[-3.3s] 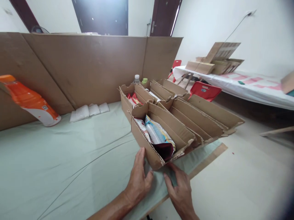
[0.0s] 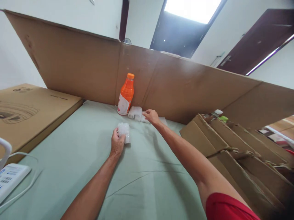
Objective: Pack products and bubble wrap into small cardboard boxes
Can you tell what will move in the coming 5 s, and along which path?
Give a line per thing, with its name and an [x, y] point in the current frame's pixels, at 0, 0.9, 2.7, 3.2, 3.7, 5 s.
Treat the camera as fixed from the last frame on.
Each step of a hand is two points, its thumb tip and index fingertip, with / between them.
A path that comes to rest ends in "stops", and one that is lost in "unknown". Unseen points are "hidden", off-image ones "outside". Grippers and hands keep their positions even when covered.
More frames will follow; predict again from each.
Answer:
small bubble wrap piece: [124, 133] [139, 116] [143, 119] stops
curled bubble wrap piece: hidden hidden hidden hidden [230, 115] [147, 112]
left hand: [124, 135]/[120, 128] [133, 140]/[131, 133] [145, 160]/[143, 154] [147, 159]/[148, 156] [144, 158]/[149, 155] [146, 161]/[145, 157]
right hand: [141, 114]/[143, 117] [138, 119]/[138, 115] [293, 183]/outside unknown

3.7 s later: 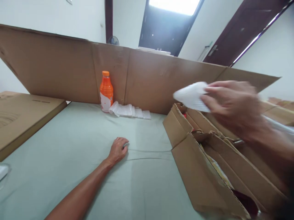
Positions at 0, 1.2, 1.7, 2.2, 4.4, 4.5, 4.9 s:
curled bubble wrap piece: [193, 97] [127, 104] stops
large bubble wrap sheet: hidden hidden hidden [219, 80] [142, 107] stops
folded bubble wrap piece: hidden hidden hidden hidden hidden [237, 128] [146, 92]

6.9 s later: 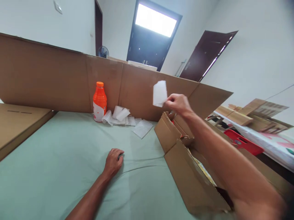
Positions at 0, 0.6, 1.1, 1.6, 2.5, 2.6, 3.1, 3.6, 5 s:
large bubble wrap sheet: [143, 128] [140, 129] [136, 127] [132, 120] [142, 127] [142, 127] [142, 127] [143, 128] [125, 124]
rectangular bubble wrap piece: [160, 94] [129, 121] [129, 121] [126, 123] [122, 120] [119, 121] [117, 123] [115, 128] [115, 128]
right hand: [166, 104]/[164, 105] [140, 129]/[144, 127] [140, 129]/[142, 129] [133, 127]/[135, 123] [120, 125]/[124, 118] [119, 127]/[123, 117] [109, 135]/[112, 125] [143, 132]/[145, 131] [119, 137]/[119, 131]

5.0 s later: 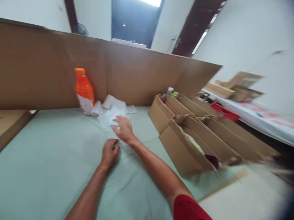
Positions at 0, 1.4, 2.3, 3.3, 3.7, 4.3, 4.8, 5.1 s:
small cardboard box with snack packets: [191, 149] [146, 181] [73, 140] [89, 133] stops
large bubble wrap sheet: [117, 112] [117, 112] [117, 112] [129, 125] [133, 169] [130, 166] [130, 171] [129, 179]
left hand: [117, 145]/[120, 143] [104, 209]/[93, 185] [68, 161]/[52, 152] [76, 157]/[52, 148] [127, 200]/[123, 174] [125, 180]/[122, 162] [120, 172]/[120, 161] [121, 182]/[116, 160]

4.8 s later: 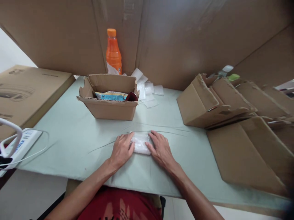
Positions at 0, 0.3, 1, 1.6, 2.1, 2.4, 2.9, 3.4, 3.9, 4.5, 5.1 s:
small cardboard box with snack packets: [110, 98] [110, 98] [110, 96] [110, 94] [111, 95] [114, 99] [121, 116] [78, 99] [29, 64] [38, 59] [38, 59]
large bubble wrap sheet: [141, 144] [139, 149] [129, 66] [112, 94] [111, 93] [115, 96] [118, 111] [76, 93] [21, 56] [32, 54] hidden
left hand: [132, 142]/[134, 133] [131, 149]/[131, 130] [90, 107]/[91, 91] [90, 107]/[91, 91] [87, 111]/[71, 93] [96, 111]/[83, 98] [111, 144]/[85, 122] [81, 116]/[51, 108] [45, 78]/[9, 73] [80, 94]/[68, 85] [133, 144]/[134, 133]
right hand: [147, 142]/[146, 135] [147, 149]/[146, 147] [141, 78]/[143, 76] [117, 95]/[113, 96] [132, 81]/[129, 81] [135, 114]/[136, 103] [138, 117]/[139, 113] [112, 104]/[116, 96] [113, 110]/[111, 104] [112, 110]/[109, 105] [153, 110]/[153, 102]

